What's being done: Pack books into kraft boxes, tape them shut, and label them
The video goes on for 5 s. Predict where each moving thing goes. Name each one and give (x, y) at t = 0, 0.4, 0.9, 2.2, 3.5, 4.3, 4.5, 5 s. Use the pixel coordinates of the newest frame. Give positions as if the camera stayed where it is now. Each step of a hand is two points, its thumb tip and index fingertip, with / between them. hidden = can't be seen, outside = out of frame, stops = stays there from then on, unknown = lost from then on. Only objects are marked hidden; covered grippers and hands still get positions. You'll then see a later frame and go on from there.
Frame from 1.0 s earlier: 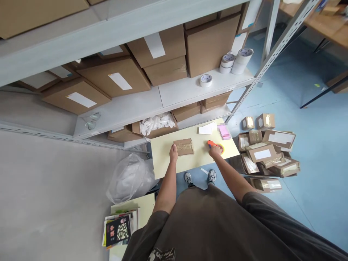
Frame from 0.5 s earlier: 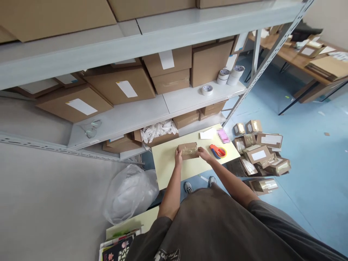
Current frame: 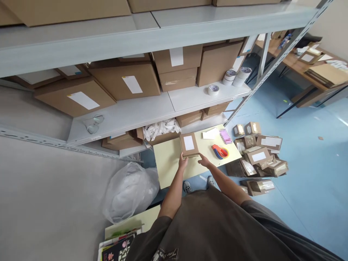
single white label: hidden hidden hidden (193, 138) (184, 142) (210, 145) (213, 143) (183, 147)
left hand: (188, 157)/(182, 151) (195, 138)/(192, 134) (205, 135)/(203, 136) (189, 138)/(187, 141) (185, 146)/(183, 147) (213, 145)/(210, 144) (213, 141)/(210, 142) unknown
right hand: (199, 163)/(197, 153) (212, 147)/(211, 136) (214, 145)/(210, 137) (209, 132)/(211, 133) (195, 151)/(195, 152) (213, 145)/(211, 147) (218, 142)/(216, 145) (211, 137)/(212, 139)

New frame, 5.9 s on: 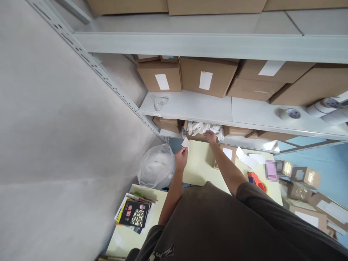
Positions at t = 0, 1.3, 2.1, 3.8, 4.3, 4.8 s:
small taped kraft box: (227, 156) (227, 156) (225, 155) (209, 154) (210, 152) (231, 155)
single white label: (185, 143) (229, 160) (228, 160) hidden hidden hidden
left hand: (188, 149)/(188, 148) (225, 162)/(224, 163) (224, 162)/(222, 163) (208, 156)/(206, 156) (212, 161)/(208, 154) (238, 173)/(233, 158)
right hand: (202, 131)/(203, 133) (233, 166)/(234, 162) (232, 165)/(234, 162) (213, 168)/(213, 161) (216, 165)/(214, 163) (240, 174)/(241, 171)

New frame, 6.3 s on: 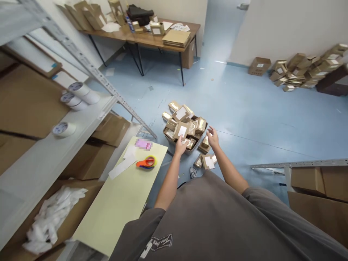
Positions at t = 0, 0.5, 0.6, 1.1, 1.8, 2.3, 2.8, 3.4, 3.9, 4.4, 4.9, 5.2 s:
orange and blue tape dispenser: (146, 163) (146, 163) (146, 163) (146, 163) (150, 164) (131, 161) (98, 185) (86, 191) (80, 179) (66, 172) (59, 159) (56, 158)
left hand: (189, 141)/(182, 134) (129, 173)/(123, 168) (115, 185)/(109, 180) (109, 189)/(104, 184) (141, 173)/(138, 170) (117, 179)/(114, 176) (55, 215)/(73, 202) (22, 232)/(39, 222) (11, 221)/(27, 212) (5, 214)/(16, 206) (25, 222)/outside (27, 234)/(20, 234)
right hand: (206, 132)/(209, 126) (146, 156)/(146, 147) (132, 165)/(133, 156) (122, 175)/(121, 166) (150, 173)/(150, 169) (133, 168)/(134, 163) (90, 203)/(99, 188) (71, 213)/(83, 198) (67, 193)/(78, 182) (57, 179)/(61, 173) (55, 163)/(49, 161) (44, 173)/(33, 169)

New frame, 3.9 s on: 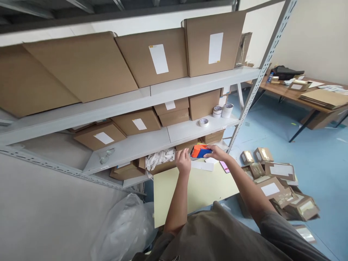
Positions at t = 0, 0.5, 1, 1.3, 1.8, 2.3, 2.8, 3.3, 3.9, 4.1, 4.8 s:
orange and blue tape dispenser: (201, 152) (197, 141) (190, 131) (192, 130) stops
black paperback book: hidden hidden hidden outside outside outside outside outside outside outside (130, 222)
left hand: (186, 148)/(187, 149) (184, 142)/(183, 141) (179, 151)/(169, 147) (176, 156)/(173, 153) (175, 182)/(173, 178) (138, 252)/(135, 246) outside outside outside outside (127, 252)/(118, 232)
right hand: (203, 155)/(205, 154) (200, 144)/(200, 142) (192, 132)/(190, 130) (189, 134)/(187, 129) (185, 164)/(180, 162) (152, 215)/(147, 211) outside outside outside unknown

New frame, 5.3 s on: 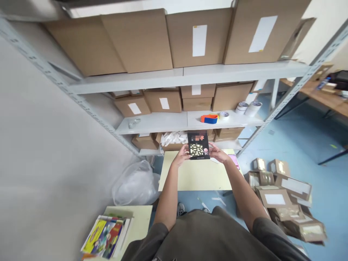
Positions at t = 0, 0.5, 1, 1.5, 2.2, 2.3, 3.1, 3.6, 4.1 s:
black paperback book: (198, 145) (199, 139) (198, 136) (199, 133) (195, 142) (193, 145) (191, 162) (171, 158) (171, 158)
left hand: (191, 157)/(188, 144) (200, 147)/(199, 138) (189, 143)/(190, 132) (202, 142)/(199, 132) (187, 149)/(187, 139) (186, 151)/(186, 142) (185, 162)/(185, 164) (165, 159)/(167, 160) (167, 155)/(168, 153)
right hand: (209, 155)/(205, 143) (201, 150)/(202, 139) (205, 145)/(206, 136) (200, 145)/(200, 136) (203, 150)/(203, 142) (201, 152)/(201, 144) (198, 162)/(197, 162) (175, 159)/(175, 160) (180, 153)/(181, 152)

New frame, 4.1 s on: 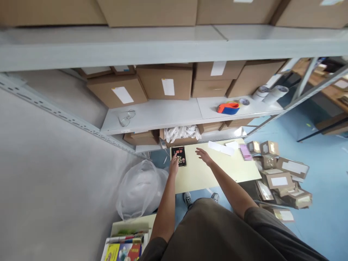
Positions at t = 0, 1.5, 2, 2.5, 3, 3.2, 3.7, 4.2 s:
orange and blue tape dispenser: (228, 108) (228, 108) (236, 137) (239, 165) (243, 166) stops
left hand: (180, 155)/(179, 151) (221, 132)/(217, 125) (215, 141)/(212, 134) (213, 160)/(211, 154) (218, 161)/(213, 154) (204, 172)/(199, 166) (144, 226)/(139, 222) (142, 201)/(139, 199)
right hand: (196, 152)/(195, 149) (229, 113)/(227, 109) (237, 144)/(236, 141) (241, 170)/(237, 167) (233, 157)/(230, 151) (219, 155)/(215, 149) (166, 188)/(159, 182) (149, 189)/(146, 184)

